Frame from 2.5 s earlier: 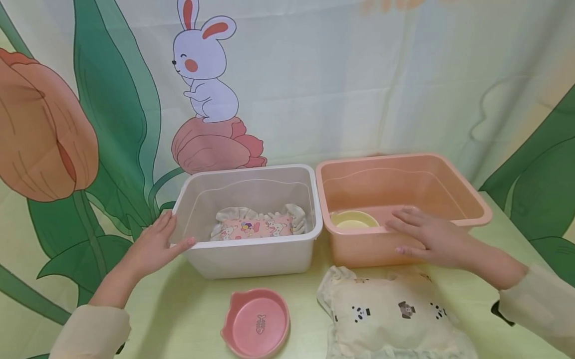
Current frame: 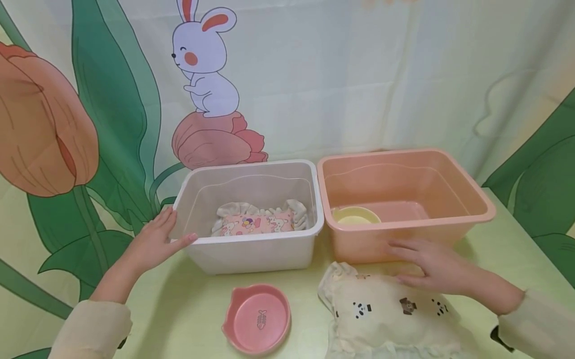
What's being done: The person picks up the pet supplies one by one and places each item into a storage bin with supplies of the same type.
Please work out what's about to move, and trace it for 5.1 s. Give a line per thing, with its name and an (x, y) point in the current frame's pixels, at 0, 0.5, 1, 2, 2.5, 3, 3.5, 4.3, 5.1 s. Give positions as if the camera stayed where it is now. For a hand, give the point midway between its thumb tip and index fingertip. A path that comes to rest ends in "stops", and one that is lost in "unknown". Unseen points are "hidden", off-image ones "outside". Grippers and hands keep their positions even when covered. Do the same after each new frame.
right hand: (374, 255) (374, 260) (373, 264) (373, 271) (375, 273) (377, 275) (380, 277) stops

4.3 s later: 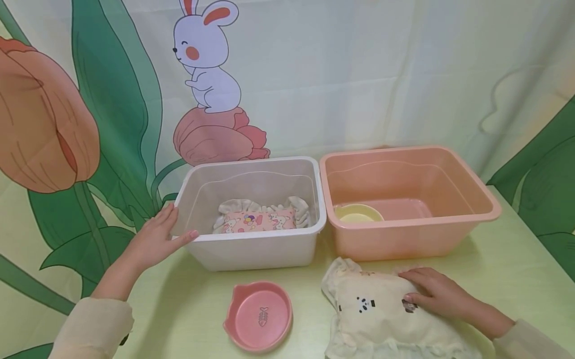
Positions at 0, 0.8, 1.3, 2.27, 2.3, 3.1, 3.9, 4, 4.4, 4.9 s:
cream ruffled pillow with animal prints: (394, 311) (394, 311) (393, 310) (393, 309) (393, 309) (391, 305) (387, 302) (386, 302) (382, 300) (377, 298)
right hand: (382, 274) (381, 277) (383, 274) (383, 271) (383, 271) (380, 266) (377, 264) (376, 263) (371, 262) (366, 259)

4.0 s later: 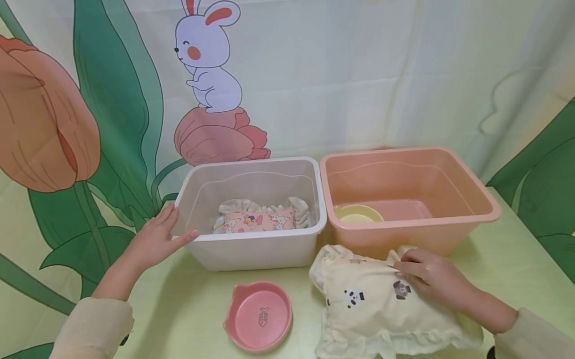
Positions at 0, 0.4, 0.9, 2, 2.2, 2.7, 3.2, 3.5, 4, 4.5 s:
cream ruffled pillow with animal prints: (386, 302) (382, 300) (378, 298) (373, 291) (371, 289) (367, 286) (361, 279) (357, 273) (350, 269) (341, 256)
right hand: (377, 264) (371, 262) (366, 259) (361, 250) (360, 249) (357, 245) (351, 239) (348, 232) (341, 227) (336, 217)

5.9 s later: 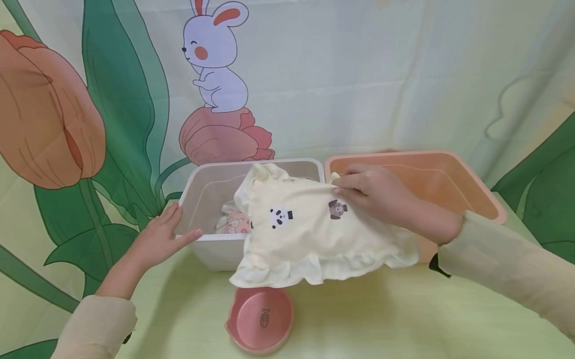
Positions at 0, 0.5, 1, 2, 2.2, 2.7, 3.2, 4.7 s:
cream ruffled pillow with animal prints: (322, 222) (311, 215) (303, 209) (286, 198) (285, 198) (279, 193) (275, 193) (265, 185)
right hand: (323, 190) (312, 184) (305, 180) (290, 173) (288, 172) (284, 168) (281, 168) (275, 164)

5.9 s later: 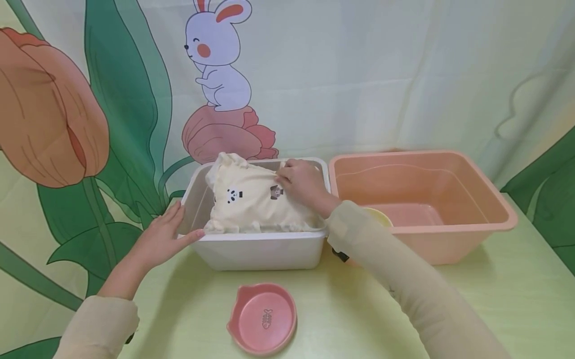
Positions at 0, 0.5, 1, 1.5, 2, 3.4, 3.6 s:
cream ruffled pillow with animal prints: (264, 201) (264, 206) (266, 212) (266, 214) stops
right hand: (270, 178) (269, 183) (270, 191) (270, 194) (270, 197) (271, 206) (270, 207)

